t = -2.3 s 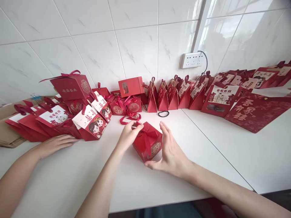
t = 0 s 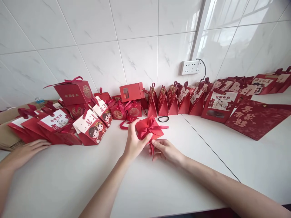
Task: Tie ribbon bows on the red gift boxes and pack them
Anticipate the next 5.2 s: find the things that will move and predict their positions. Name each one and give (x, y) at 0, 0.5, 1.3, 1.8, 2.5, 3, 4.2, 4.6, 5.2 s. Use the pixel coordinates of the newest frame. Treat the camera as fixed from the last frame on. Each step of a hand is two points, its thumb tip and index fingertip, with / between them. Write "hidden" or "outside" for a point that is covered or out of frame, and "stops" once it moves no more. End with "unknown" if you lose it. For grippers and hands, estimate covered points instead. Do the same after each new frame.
red gift box with ribbon bow: (149, 129) (149, 131) (149, 132) (149, 132) (155, 136) (156, 135) (155, 133) (156, 133) (154, 136)
left hand: (149, 132)/(139, 120) (148, 130)/(139, 121) (149, 132)/(140, 123) (149, 132)/(140, 123) (155, 138)/(148, 126) (154, 136)/(144, 134) (144, 131)/(143, 137) (145, 131)/(142, 138) (149, 130)/(142, 128)
right hand: (151, 139)/(150, 150) (145, 152)/(156, 155) (167, 124)/(171, 131) (166, 144)/(172, 145) (162, 137)/(160, 131) (161, 132)/(168, 139) (165, 125)/(168, 136) (166, 123)/(170, 134) (167, 127)/(164, 117)

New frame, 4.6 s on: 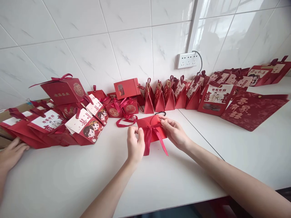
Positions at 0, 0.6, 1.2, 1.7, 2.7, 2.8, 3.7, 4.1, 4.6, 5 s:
left hand: (141, 128)/(138, 135) (145, 127)/(138, 125) (152, 137)/(137, 115) (151, 130)/(137, 116) (151, 131)/(138, 116) (150, 131)/(139, 116) (144, 129)/(141, 135) (145, 130)/(140, 136) (145, 135)/(142, 133) (141, 131)/(138, 130)
right hand: (161, 119)/(166, 129) (163, 123)/(160, 113) (167, 123)/(162, 122) (158, 130)/(164, 133) (151, 141)/(155, 116) (152, 139)/(155, 116) (153, 138)/(156, 115) (152, 141)/(155, 116) (154, 149)/(153, 114) (160, 142)/(153, 116)

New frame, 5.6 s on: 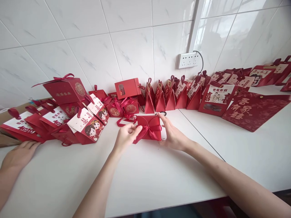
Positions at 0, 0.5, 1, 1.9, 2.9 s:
left hand: (141, 126)/(134, 135) (141, 125)/(137, 129) (147, 137)/(150, 139) (140, 123)/(139, 126) (132, 124)/(131, 127)
right hand: (160, 140)/(157, 112) (159, 139)/(158, 112) (156, 142)/(156, 114) (159, 136)/(163, 109) (157, 138)/(163, 111)

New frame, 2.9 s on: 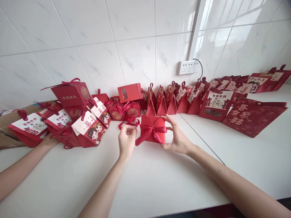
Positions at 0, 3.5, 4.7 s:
left hand: (135, 128)/(133, 131) (157, 138)/(156, 140) (51, 147)/(60, 147)

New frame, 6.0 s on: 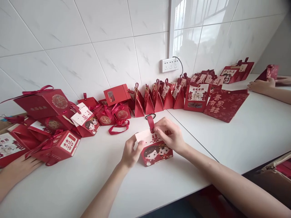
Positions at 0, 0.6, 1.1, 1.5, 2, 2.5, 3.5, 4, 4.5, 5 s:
red and white cartoon couple gift box: (155, 147) (153, 154) (154, 153) (154, 154) stops
left hand: (145, 140)/(147, 138) (145, 140)/(147, 136) (146, 140)/(151, 135) (146, 141)/(149, 129) (145, 142)/(147, 129) (146, 141)/(146, 127) (146, 141)/(145, 128) (146, 141)/(145, 129) (147, 142)/(147, 131) (146, 142)/(147, 131)
right hand: (155, 129)/(154, 131) (153, 138)/(149, 136) (153, 135)/(156, 128) (153, 136)/(157, 135) (153, 136)/(156, 135) (153, 137)/(156, 136) (153, 137)/(157, 137) (153, 139)/(155, 137) stops

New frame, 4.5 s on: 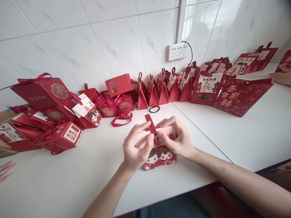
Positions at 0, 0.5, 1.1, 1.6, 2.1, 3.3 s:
red and white cartoon couple gift box: (159, 150) (159, 150) (159, 150) (159, 150) (159, 150) (165, 119)
left hand: (151, 135)/(152, 124) (151, 135)/(152, 124) (151, 135)/(151, 124) (151, 135)/(152, 125) (151, 134)/(151, 124) (134, 124)/(133, 116)
right hand: (158, 133)/(162, 131) (158, 133)/(163, 131) (158, 132)/(163, 131) (158, 133)/(162, 132) (159, 131)/(163, 131) (167, 111)/(166, 114)

